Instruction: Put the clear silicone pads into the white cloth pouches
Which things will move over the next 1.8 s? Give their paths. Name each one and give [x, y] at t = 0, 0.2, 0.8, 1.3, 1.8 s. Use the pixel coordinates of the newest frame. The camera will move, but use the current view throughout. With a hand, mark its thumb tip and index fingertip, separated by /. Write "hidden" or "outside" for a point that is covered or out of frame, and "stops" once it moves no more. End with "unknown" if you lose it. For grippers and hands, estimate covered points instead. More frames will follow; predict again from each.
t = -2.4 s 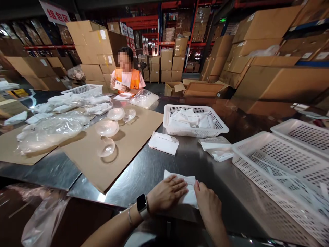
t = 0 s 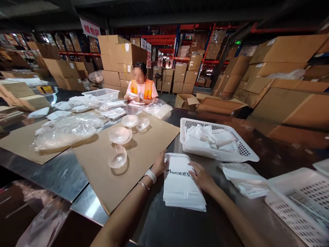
stack of white printed pouches: [182, 182] [182, 182] [180, 181] [185, 179] [187, 174]
left hand: [166, 161]/[168, 152] [166, 160]/[169, 158] [170, 170]/[170, 169] [180, 182]/[175, 170] [185, 181]/[176, 164]
right hand: [190, 171]/[186, 166] [186, 162]/[182, 153] [187, 186]/[184, 182] [207, 156]/[205, 149] [210, 147]/[206, 145]

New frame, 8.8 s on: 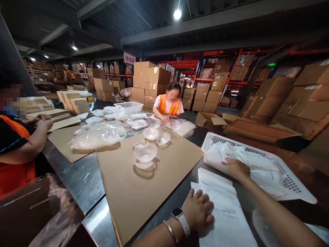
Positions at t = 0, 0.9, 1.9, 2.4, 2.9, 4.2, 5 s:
white pouch: [226, 220] [227, 228] [224, 225] [223, 219] [219, 216] [226, 222] [228, 226]
clear silicone pad: [265, 228] hidden [272, 245] outside outside hidden outside
white perforated basket of filled pouches: [252, 167] [228, 158] [227, 161] stops
left hand: [215, 220]/[212, 208] [214, 219]/[214, 206] [211, 237]/[211, 241] [219, 246]/[213, 241] [215, 239]/[211, 240] outside [208, 229]/[214, 226]
right hand: [222, 161]/[224, 163] [207, 160]/[209, 160] outside outside outside unknown

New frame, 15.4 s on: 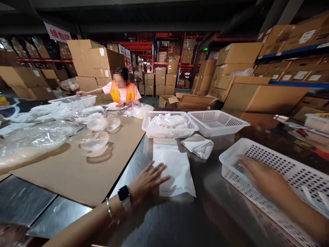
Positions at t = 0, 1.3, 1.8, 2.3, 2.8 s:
white pouch: [175, 175] [180, 238] outside [179, 233] [181, 233]
left hand: [157, 181]/[170, 176] outside outside outside [157, 224]/[156, 242]
right hand: [241, 167]/[234, 162] outside outside outside [206, 237]/outside

